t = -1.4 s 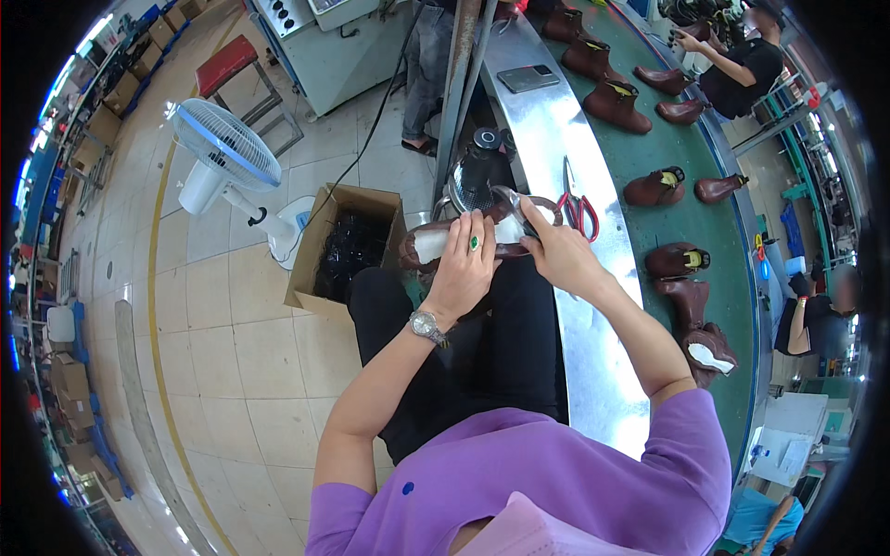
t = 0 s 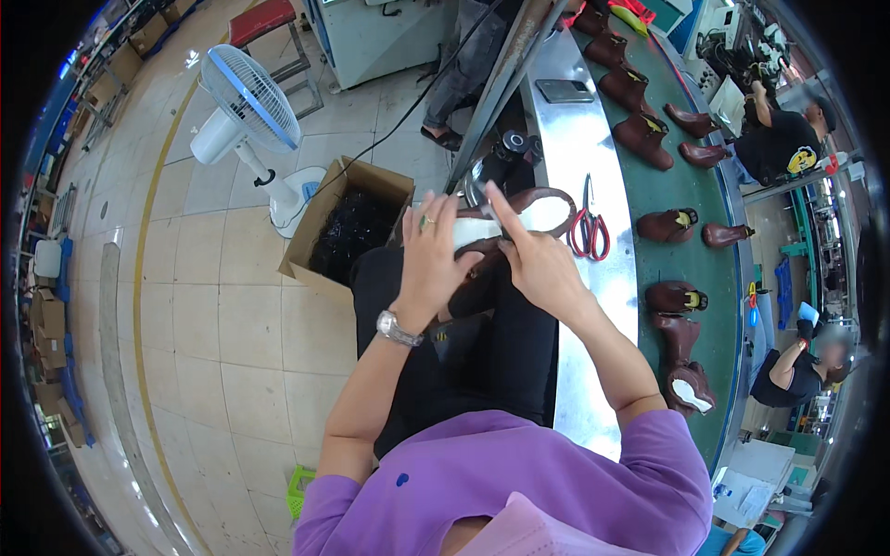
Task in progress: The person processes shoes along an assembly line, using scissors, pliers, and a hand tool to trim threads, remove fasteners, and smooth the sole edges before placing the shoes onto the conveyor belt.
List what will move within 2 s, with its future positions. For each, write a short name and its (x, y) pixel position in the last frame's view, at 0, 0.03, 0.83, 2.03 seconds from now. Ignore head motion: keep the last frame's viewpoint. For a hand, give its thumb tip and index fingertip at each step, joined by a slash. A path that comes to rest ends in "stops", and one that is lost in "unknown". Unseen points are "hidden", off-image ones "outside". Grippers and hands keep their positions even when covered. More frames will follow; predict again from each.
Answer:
brown leather boot with white insole: (484, 227) (483, 227) (489, 272) (453, 315)
metal pliers with dark handles: (489, 211) (490, 208) (542, 260) (588, 319)
left hand: (480, 256)/(464, 205) (476, 257)/(455, 202) (461, 291)/(413, 242) (465, 378)/(423, 289)
right hand: (506, 249)/(498, 188) (505, 247)/(501, 184) (558, 288)/(542, 227) (585, 339)/(599, 318)

